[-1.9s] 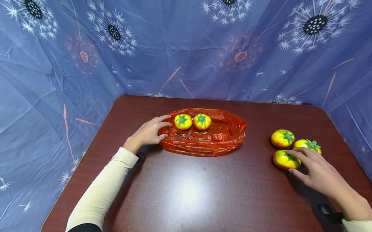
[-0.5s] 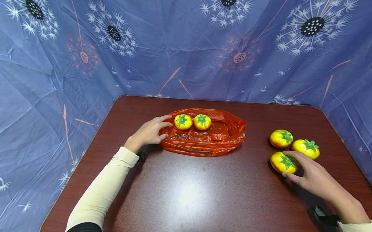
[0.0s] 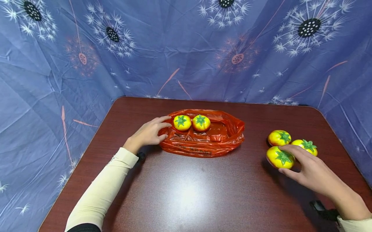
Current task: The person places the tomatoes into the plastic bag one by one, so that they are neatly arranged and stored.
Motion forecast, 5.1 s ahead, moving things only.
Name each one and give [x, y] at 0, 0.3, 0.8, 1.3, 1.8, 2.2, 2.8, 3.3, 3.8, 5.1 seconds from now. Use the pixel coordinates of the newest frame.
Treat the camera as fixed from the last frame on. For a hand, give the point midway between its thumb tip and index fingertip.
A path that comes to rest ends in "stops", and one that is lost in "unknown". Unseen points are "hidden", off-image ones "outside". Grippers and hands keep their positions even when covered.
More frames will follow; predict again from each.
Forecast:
yellow tomato with green top: [281, 157] [278, 151] [270, 146] [252, 140] [232, 138] [223, 124] [215, 115] [217, 120] [219, 123] [219, 124]
right hand: [282, 161] [282, 155] [273, 149] [254, 144] [233, 145] [226, 132] [216, 120] [218, 123] [221, 126] [222, 126]

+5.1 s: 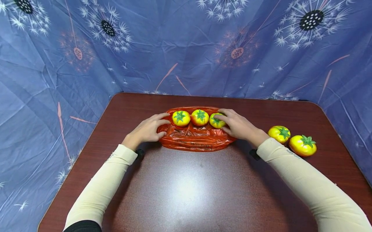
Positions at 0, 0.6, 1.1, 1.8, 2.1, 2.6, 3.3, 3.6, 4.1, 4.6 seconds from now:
yellow tomato with green top: [279, 135] [279, 135] [279, 135] [279, 135] [279, 135] [279, 135] [271, 133] [269, 134] [267, 134] [265, 134]
right hand: [222, 122] [221, 122] [222, 121] [238, 122] [264, 121] [287, 131] [277, 132] [274, 133] [272, 133] [269, 133]

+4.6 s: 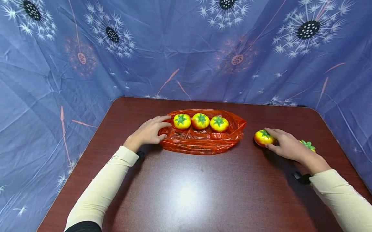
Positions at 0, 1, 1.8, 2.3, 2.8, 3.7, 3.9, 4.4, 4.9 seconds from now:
yellow tomato with green top: [264, 138] [262, 127] [246, 121] [238, 122] [227, 128] [194, 130] [189, 130] [184, 131] [184, 131]
right hand: [269, 137] [266, 127] [251, 122] [242, 126] [230, 132] [196, 134] [191, 135] [185, 133] [185, 132]

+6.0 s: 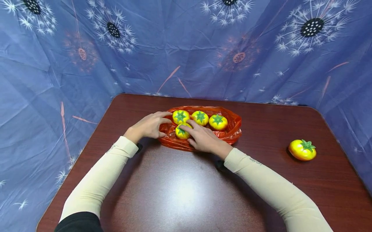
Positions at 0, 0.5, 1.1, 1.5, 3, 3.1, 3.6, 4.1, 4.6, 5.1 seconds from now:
right hand: [186, 133] [205, 130] [244, 132] [272, 132] [305, 148] [305, 147] [308, 145] [306, 145] [304, 146] [301, 147]

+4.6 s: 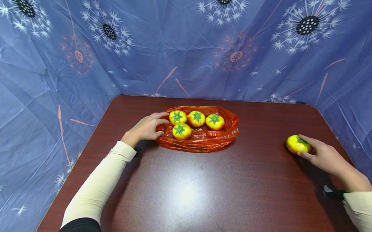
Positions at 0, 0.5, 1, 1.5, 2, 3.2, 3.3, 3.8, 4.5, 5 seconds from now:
yellow tomato with green top: [299, 145] [296, 144] [294, 136] [281, 125] [248, 126] [200, 131] stops
right hand: [302, 144] [300, 144] [298, 138] [282, 126] [249, 129] [204, 134] [203, 135] [204, 133] stops

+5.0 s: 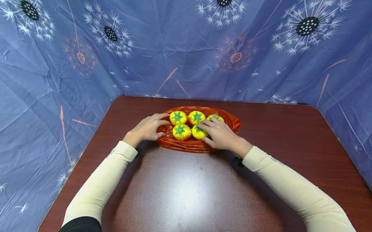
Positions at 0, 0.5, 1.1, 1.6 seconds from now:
right hand: [202, 132] [202, 132] [212, 139] [241, 147]

